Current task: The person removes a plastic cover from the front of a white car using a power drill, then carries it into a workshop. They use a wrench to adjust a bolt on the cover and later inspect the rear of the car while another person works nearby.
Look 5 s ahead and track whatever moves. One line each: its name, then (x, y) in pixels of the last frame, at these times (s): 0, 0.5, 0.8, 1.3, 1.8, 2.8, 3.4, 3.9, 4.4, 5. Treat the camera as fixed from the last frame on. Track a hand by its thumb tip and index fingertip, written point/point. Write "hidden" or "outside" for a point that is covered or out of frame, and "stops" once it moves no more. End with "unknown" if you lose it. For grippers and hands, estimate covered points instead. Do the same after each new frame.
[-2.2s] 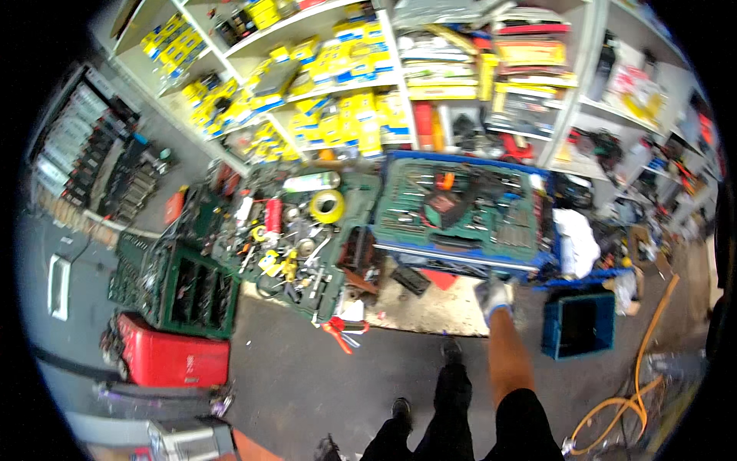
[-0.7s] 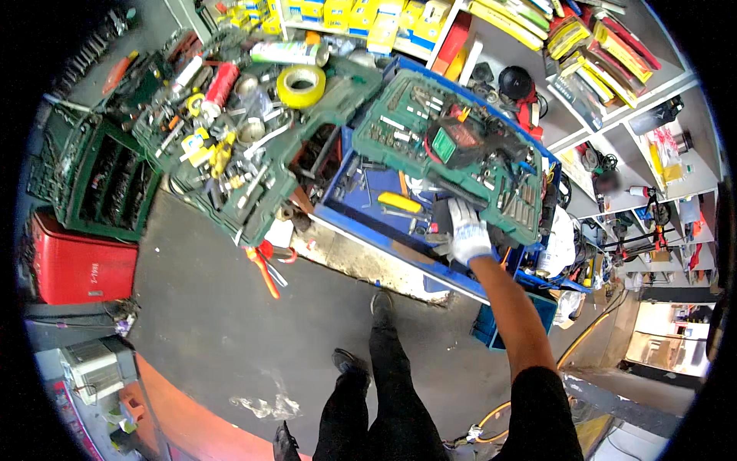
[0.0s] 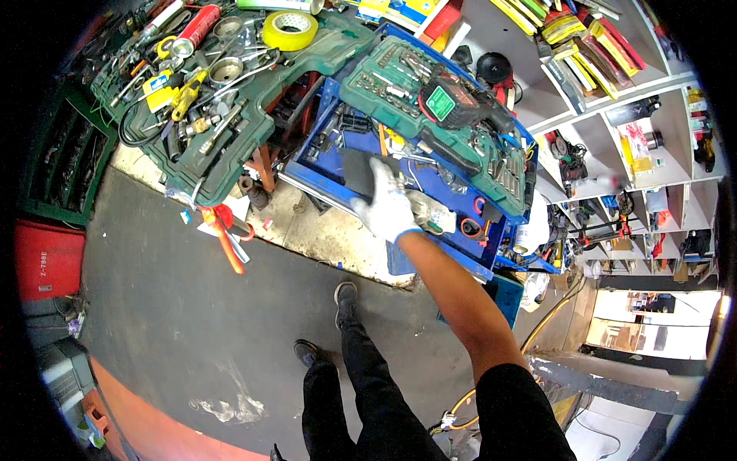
black plastic cover panel: (276, 454) (282, 446) (281, 452) outside outside hidden hidden hidden hidden hidden
blue tool chest drawer: (391, 194) (391, 194) (391, 194) (384, 191) (361, 211) hidden hidden hidden hidden hidden
right hand: (368, 194)/(383, 163) (427, 209)/(436, 201) (432, 200)/(446, 179) (400, 264)/(395, 256) (360, 274)/(365, 244) unknown

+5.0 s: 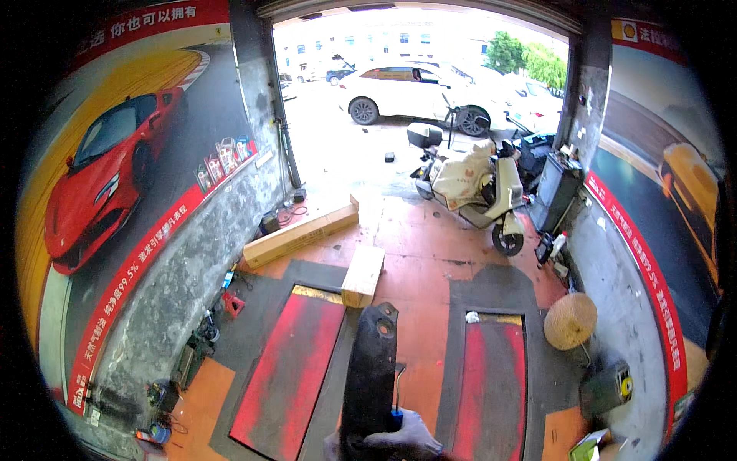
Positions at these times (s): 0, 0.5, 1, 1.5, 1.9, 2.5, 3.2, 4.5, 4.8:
black plastic cover panel: (370, 380) (422, 190) (396, 150) (395, 120) (384, 115) (380, 108) (363, 105) (336, 99) (337, 95)
blue-handled clip pry tool: (396, 403) (437, 198) (412, 135) (401, 111) (402, 111) (386, 104) (368, 102) (341, 95) (340, 93)
left hand: (351, 428)/(371, 424) (417, 233)/(423, 233) (394, 149)/(405, 157) (390, 114)/(392, 115) (384, 113)/(384, 115) (379, 108)/(378, 109) (364, 105)/(364, 107) (336, 98)/(336, 100) (337, 94)/(337, 96)
right hand: (365, 436)/(366, 421) (417, 205)/(417, 205) (414, 144)/(416, 143) (404, 113)/(402, 111) (403, 110)/(404, 112) (394, 102)/(388, 103) (375, 99)/(371, 101) (345, 94)/(343, 95) (344, 92)/(342, 93)

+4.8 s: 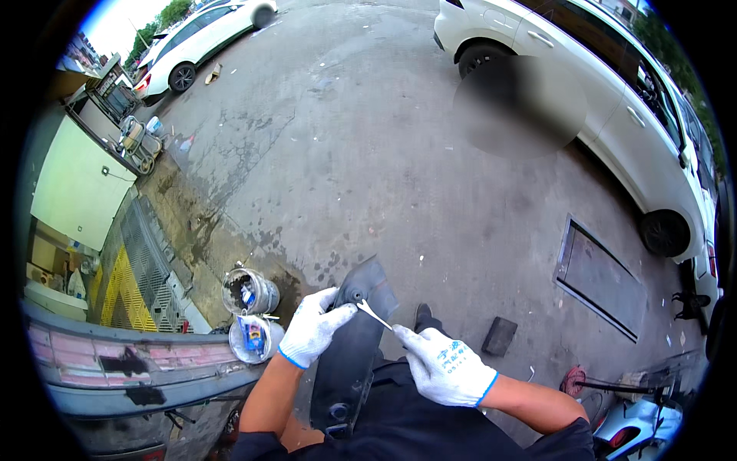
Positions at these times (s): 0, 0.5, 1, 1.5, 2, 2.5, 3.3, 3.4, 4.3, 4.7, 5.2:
black plastic cover panel: (349, 349) (389, 226) (344, 102) (342, 52) (350, 23) (342, 8) outside outside hidden hidden hidden
blue-handled clip pry tool: (385, 323) (405, 192) (360, 83) (364, 33) (364, 11) (359, 1) outside outside hidden hidden hidden
left hand: (352, 309)/(358, 301) (385, 187)/(385, 186) (344, 87)/(348, 91) (351, 48)/(351, 54) (360, 21)/(360, 26) (350, 6)/(349, 9) outside outside outside outside outside
right hand: (413, 360)/(402, 329) (426, 215)/(416, 199) (376, 87)/(370, 83) (384, 27)/(370, 30) (376, 6)/(370, 10) outside outside outside outside outside outside

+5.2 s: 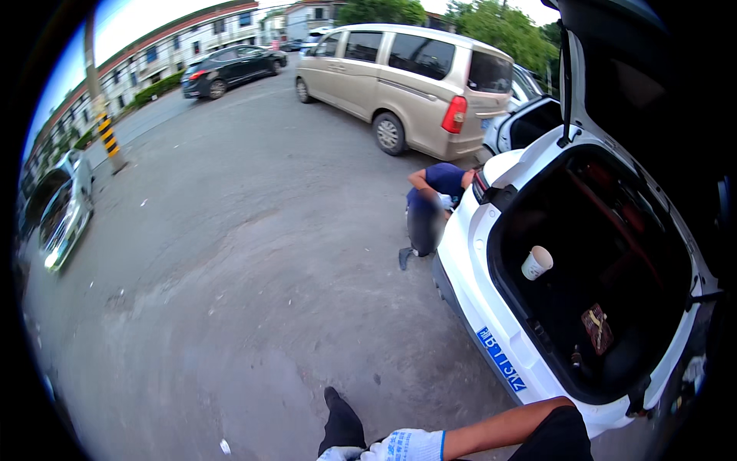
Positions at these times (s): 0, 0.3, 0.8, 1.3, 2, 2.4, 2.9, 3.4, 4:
black plastic cover panel: hidden (322, 327) (310, 182) (316, 148) (329, 120) (336, 125) (336, 130) stops
blue-handled clip pry tool: hidden (357, 313) (379, 173) (366, 134) (335, 123) (345, 124) stops
left hand: outside/(376, 460) (315, 328)/(324, 333) (306, 165)/(310, 170) (316, 134)/(319, 140) (326, 110)/(332, 113) (340, 116)/(347, 120) (355, 145)/(356, 152) (342, 153)/(346, 155) (334, 141)/(340, 146)
right hand: outside (338, 311)/(338, 297) (368, 174)/(365, 169) (362, 134)/(362, 129) (330, 120)/(333, 128) (339, 122)/(342, 130) stops

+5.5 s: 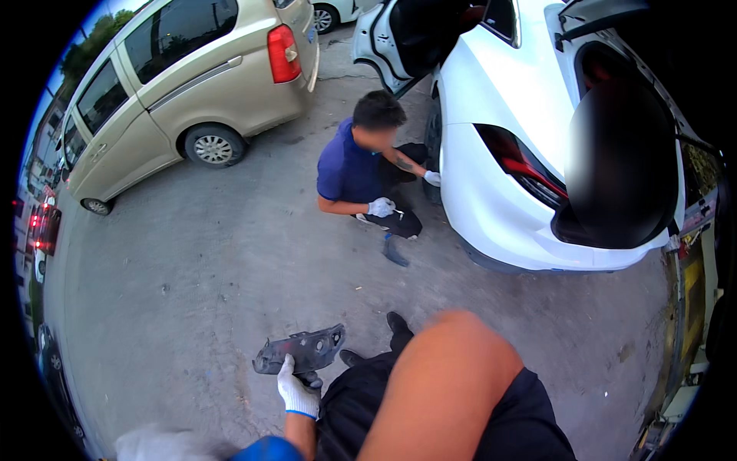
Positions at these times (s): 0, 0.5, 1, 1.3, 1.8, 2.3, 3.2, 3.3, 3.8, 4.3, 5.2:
black plastic cover panel: (299, 350) (298, 348) (292, 341) (297, 339) (300, 338) (305, 337) (299, 345) (300, 346) (309, 337) (308, 323) (309, 327)
blue-handled clip pry tool: (263, 451) (260, 439) (293, 355) (315, 366) (313, 375) (300, 357) (301, 377) (298, 380) (318, 368) (320, 359) (319, 354)
left hand: (287, 355)/(296, 359) (289, 350)/(298, 352) (285, 348)/(296, 343) (285, 344)/(297, 340) (291, 348)/(301, 343) (300, 341)/(311, 342) (292, 345)/(304, 346) (295, 347)/(307, 348) (306, 346)/(316, 351) (300, 329)/(315, 324) (304, 333)/(310, 329)
right hand: (227, 430)/(233, 413) (215, 435)/(217, 415) (305, 369)/(316, 350) (323, 380)/(333, 365) (317, 389)/(325, 373) (307, 379)/(312, 365) (308, 393)/(309, 376) (310, 396)/(311, 380) (331, 381)/(338, 366) (330, 374)/(342, 361) (330, 373)/(341, 361)

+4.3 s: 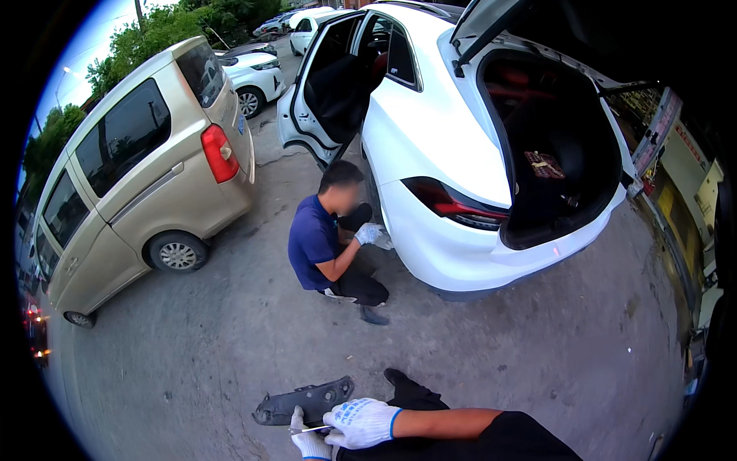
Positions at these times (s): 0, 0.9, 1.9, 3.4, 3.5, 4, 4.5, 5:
blue-handled clip pry tool: (318, 429) (316, 425) hidden (316, 428) (315, 425) (317, 425) (336, 425) (350, 403)
left hand: (297, 409)/(309, 401) (303, 411)/(307, 406) (308, 415)/(313, 412) (309, 412)/(317, 409) (307, 412)/(316, 410) (307, 415)/(316, 411) (314, 414)/(321, 409) (315, 411)/(323, 405)
right hand: (330, 439)/(339, 426) (329, 438)/(338, 426) (334, 446)/(342, 434) (327, 434)/(338, 433) (324, 434)/(335, 430) (333, 435)/(329, 427) (336, 417)/(326, 405) (346, 404)/(346, 396)

